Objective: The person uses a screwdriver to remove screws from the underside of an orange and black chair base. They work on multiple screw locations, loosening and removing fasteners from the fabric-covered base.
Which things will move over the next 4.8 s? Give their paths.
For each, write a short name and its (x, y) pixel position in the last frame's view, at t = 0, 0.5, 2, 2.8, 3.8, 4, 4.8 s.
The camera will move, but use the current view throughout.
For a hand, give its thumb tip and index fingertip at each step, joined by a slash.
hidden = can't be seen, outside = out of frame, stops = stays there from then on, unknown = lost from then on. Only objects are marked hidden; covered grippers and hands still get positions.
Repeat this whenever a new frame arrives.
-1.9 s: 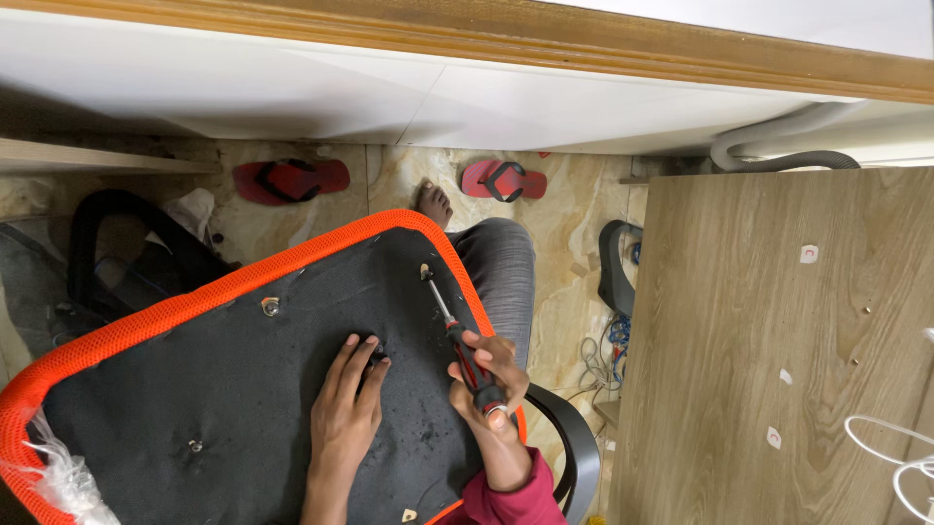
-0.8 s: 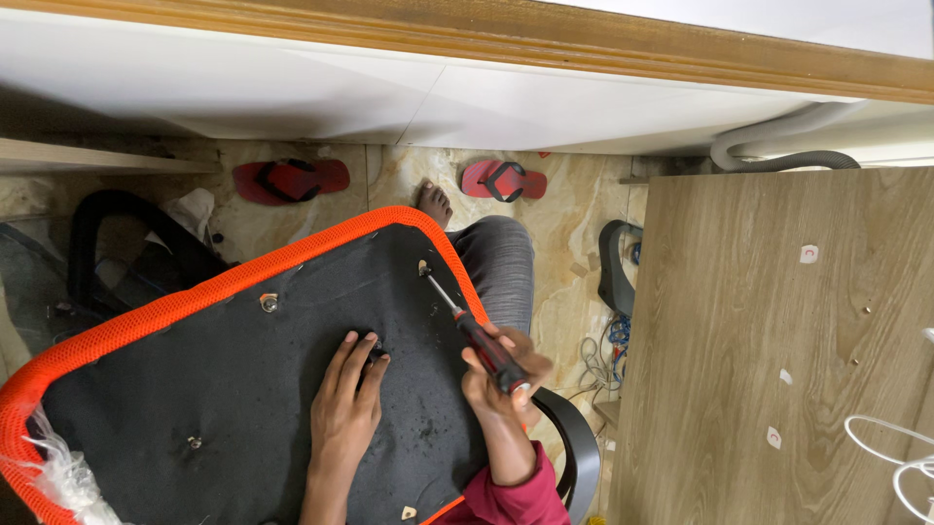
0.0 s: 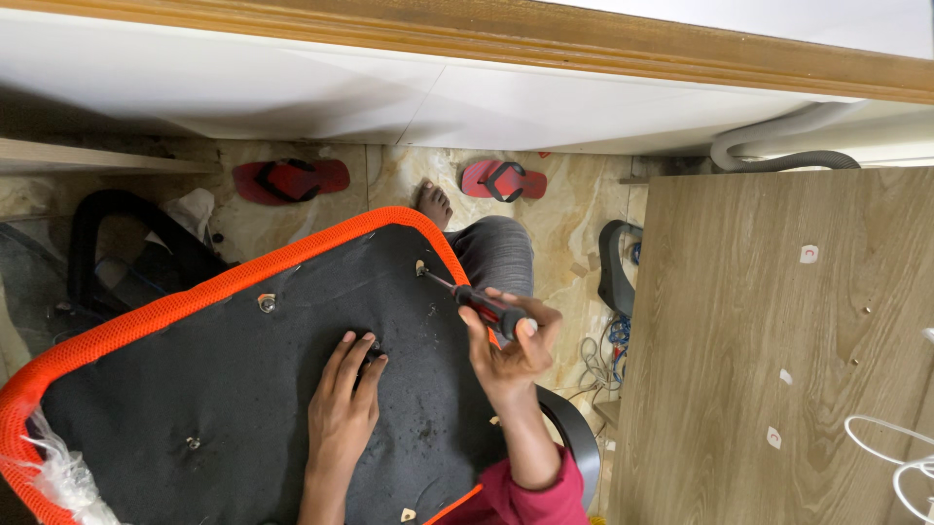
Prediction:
red and black screwdriver: (476, 302) (451, 307) (443, 312) (422, 339) (504, 344) (498, 350) (484, 268)
few loose metal screws: (372, 351) (372, 350) (372, 353) hidden (348, 354) stops
left hand: (375, 372)/(379, 358) (377, 370)/(378, 357) (372, 373)/(378, 357) (366, 375)/(375, 361) (305, 341)/(297, 321) (270, 314)/(223, 285) (293, 370)/(247, 305)
right hand: (468, 312)/(523, 321) (449, 316)/(461, 324) (423, 336)/(435, 323) (417, 364)/(442, 354) (480, 342)/(502, 308) (466, 363)/(495, 312) (450, 303)/(472, 239)

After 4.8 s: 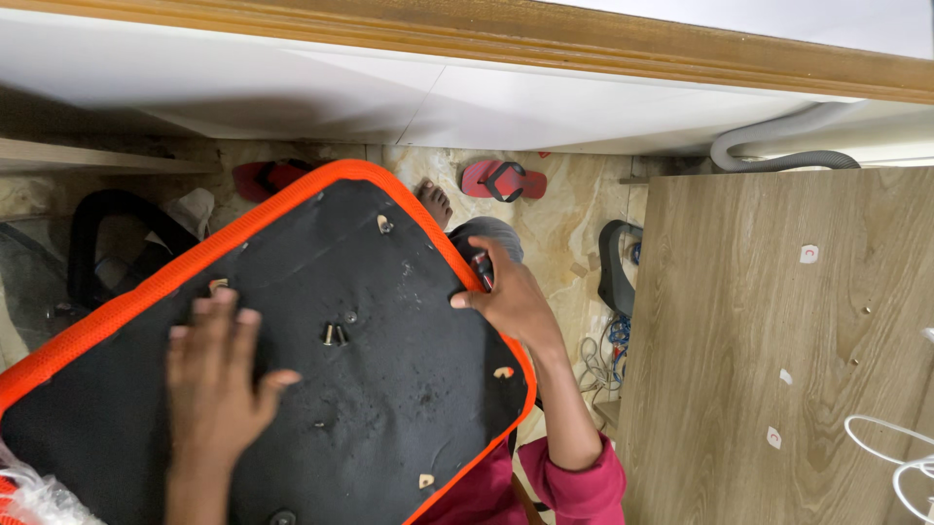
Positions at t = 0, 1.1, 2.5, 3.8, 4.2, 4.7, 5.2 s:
orange and black chair seat: (263, 372) (259, 365) (259, 335) (250, 358) (281, 417) (292, 414) (287, 413)
red and black screwdriver: (485, 270) (536, 371) (551, 242) (501, 263) (473, 294) (501, 310) (434, 409)
left hand: (293, 371)/(248, 306) (331, 356)/(341, 338) (383, 396)/(384, 382) (363, 217)/(351, 172) (310, 311)/(285, 278) (355, 296)/(343, 267) (358, 298)/(352, 275)
right hand: (450, 304)/(472, 241) (503, 373)/(522, 334) (515, 242)/(522, 225) (468, 274)/(475, 227) (442, 317)/(442, 262) (467, 309)/(481, 269) (340, 421)/(356, 387)

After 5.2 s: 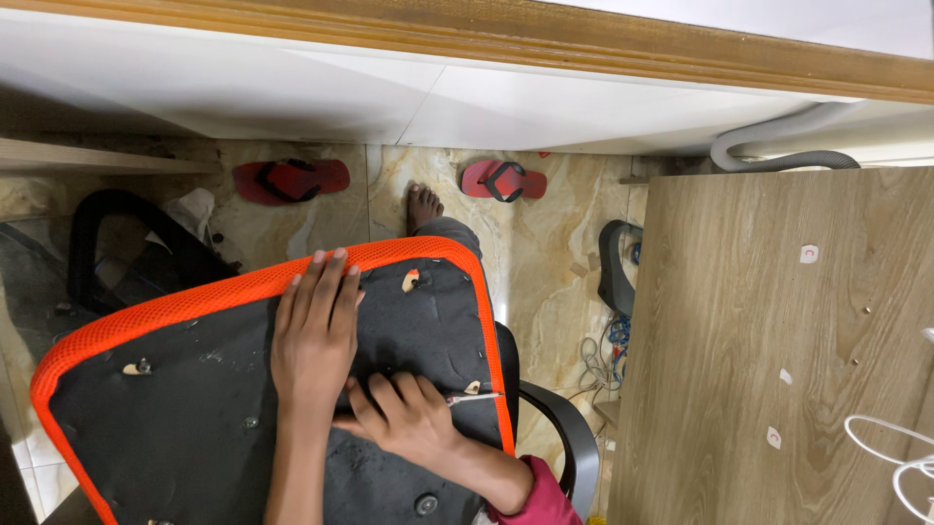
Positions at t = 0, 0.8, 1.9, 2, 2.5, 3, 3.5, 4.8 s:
orange and black chair seat: (285, 408) (305, 405) (288, 405) (288, 404) (290, 408) (298, 407) stops
red and black screwdriver: (430, 404) (417, 423) (395, 427) stops
small metal screw: hidden hidden (337, 338) (338, 335) (401, 287) (399, 286) hidden hidden
left hand: (356, 294)/(350, 271) (358, 340)/(368, 310) (323, 349)/(336, 320) (321, 347)/(336, 318) (337, 348)/(349, 325) (353, 345)/(361, 323) stops
right hand: (338, 417)/(354, 383) (368, 423)/(373, 422) (348, 347)/(342, 333) (347, 342)/(342, 327) (412, 298)/(401, 288) (401, 292)/(400, 282) (393, 294)/(394, 279) (396, 298)/(402, 276)

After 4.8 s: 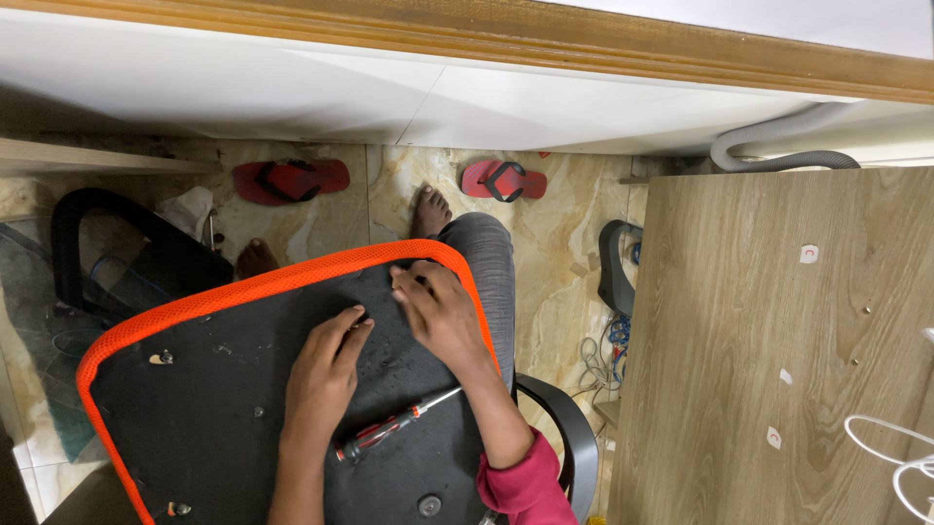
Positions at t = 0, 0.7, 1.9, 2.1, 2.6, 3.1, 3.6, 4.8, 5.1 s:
orange and black chair seat: (301, 403) (308, 402) (320, 398) (318, 396) (305, 382) (309, 386) stops
red and black screwdriver: (397, 421) (397, 421) (397, 421) (397, 421) (397, 421) (397, 421) (420, 373) (508, 309) (504, 313)
small metal screw: hidden hidden (439, 287) (432, 278) (414, 254) (426, 262) stops
left hand: (354, 342)/(366, 319) (370, 340)/(378, 321) (388, 340)/(400, 315) (384, 338)/(396, 311) (359, 312)/(373, 288) (355, 331)/(371, 305) (332, 328)/(351, 302) (373, 323)/(373, 310) (374, 323)/(374, 310)
right hand: (394, 297)/(400, 274) (404, 294)/(415, 274) (432, 288)/(439, 276) (430, 282)/(436, 272) (414, 269)/(417, 245) (370, 402)/(377, 362) (405, 391)/(406, 370) (505, 316)/(580, 330) (502, 321)/(575, 335)

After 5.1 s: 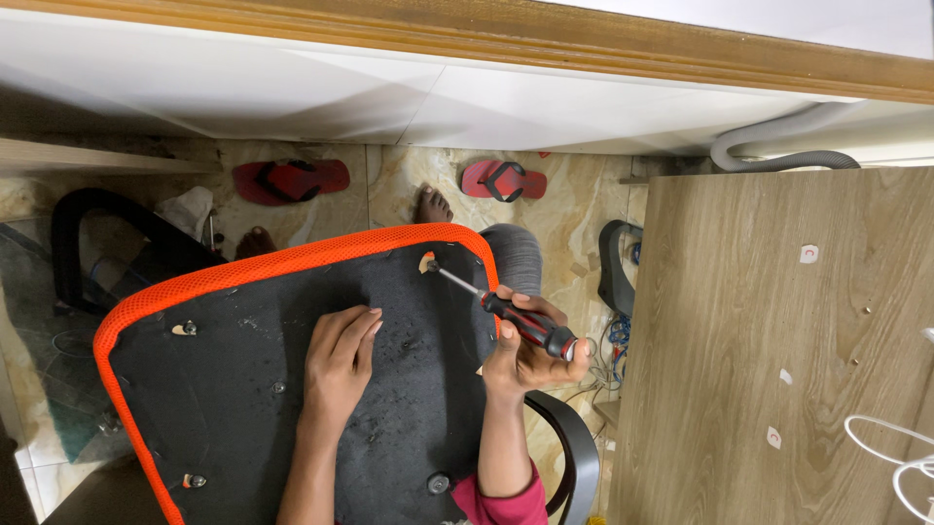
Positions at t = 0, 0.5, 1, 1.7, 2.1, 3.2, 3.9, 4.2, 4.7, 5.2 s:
red and black screwdriver: (508, 312) (503, 315) (494, 312) (486, 304) (482, 307) (466, 320) (503, 344) (478, 329) (472, 327) (468, 322)
left hand: (376, 323)/(376, 309) (377, 323)/(377, 310) (373, 323)/(377, 307) (377, 329)/(381, 307) (374, 330)/(377, 311) (376, 330)/(380, 316) (395, 312)/(390, 288) (401, 276)/(415, 247) stops
right hand: (504, 321)/(578, 335) (493, 323)/(565, 338) (483, 319)/(551, 339) (484, 322)/(545, 333) (477, 320)/(536, 338) (469, 351)/(512, 366) (512, 384)/(567, 418) (484, 366)/(534, 390) (475, 358)/(519, 390) (467, 356)/(513, 383)

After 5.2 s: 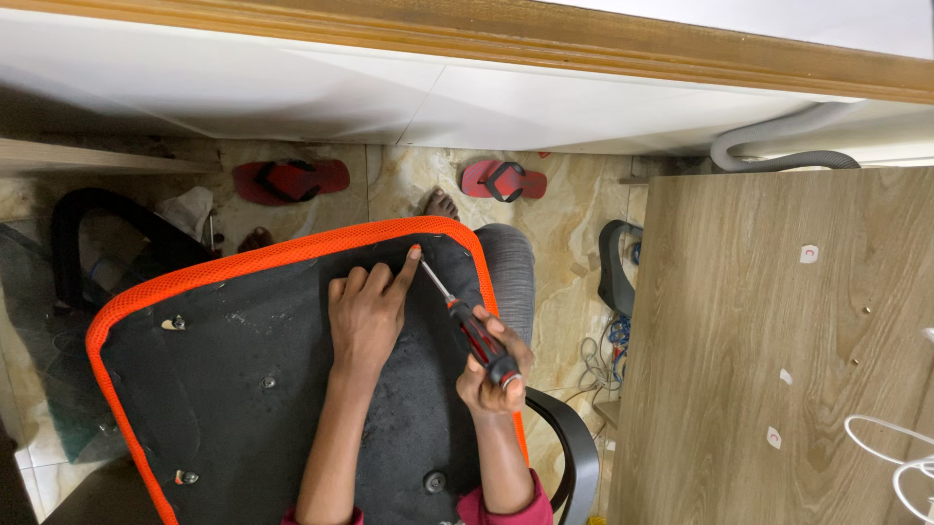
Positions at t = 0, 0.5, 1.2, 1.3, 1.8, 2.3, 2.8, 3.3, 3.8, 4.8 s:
left hand: (398, 282)/(414, 250) (393, 324)/(399, 308) (397, 322)/(403, 307) (397, 323)/(403, 308) (398, 325)/(403, 310) (400, 326)/(405, 310) (402, 329)/(408, 313) (403, 327)/(408, 311) (401, 327)/(407, 311) (397, 316)/(405, 300)
right hand: (467, 356)/(513, 383) (500, 367)/(532, 337) (479, 347)/(522, 364) (472, 354)/(516, 377) (475, 358)/(521, 383) (471, 367)/(507, 374) (494, 379)/(522, 363) (478, 369)/(517, 397) (490, 382)/(508, 350) (463, 352)/(496, 376)

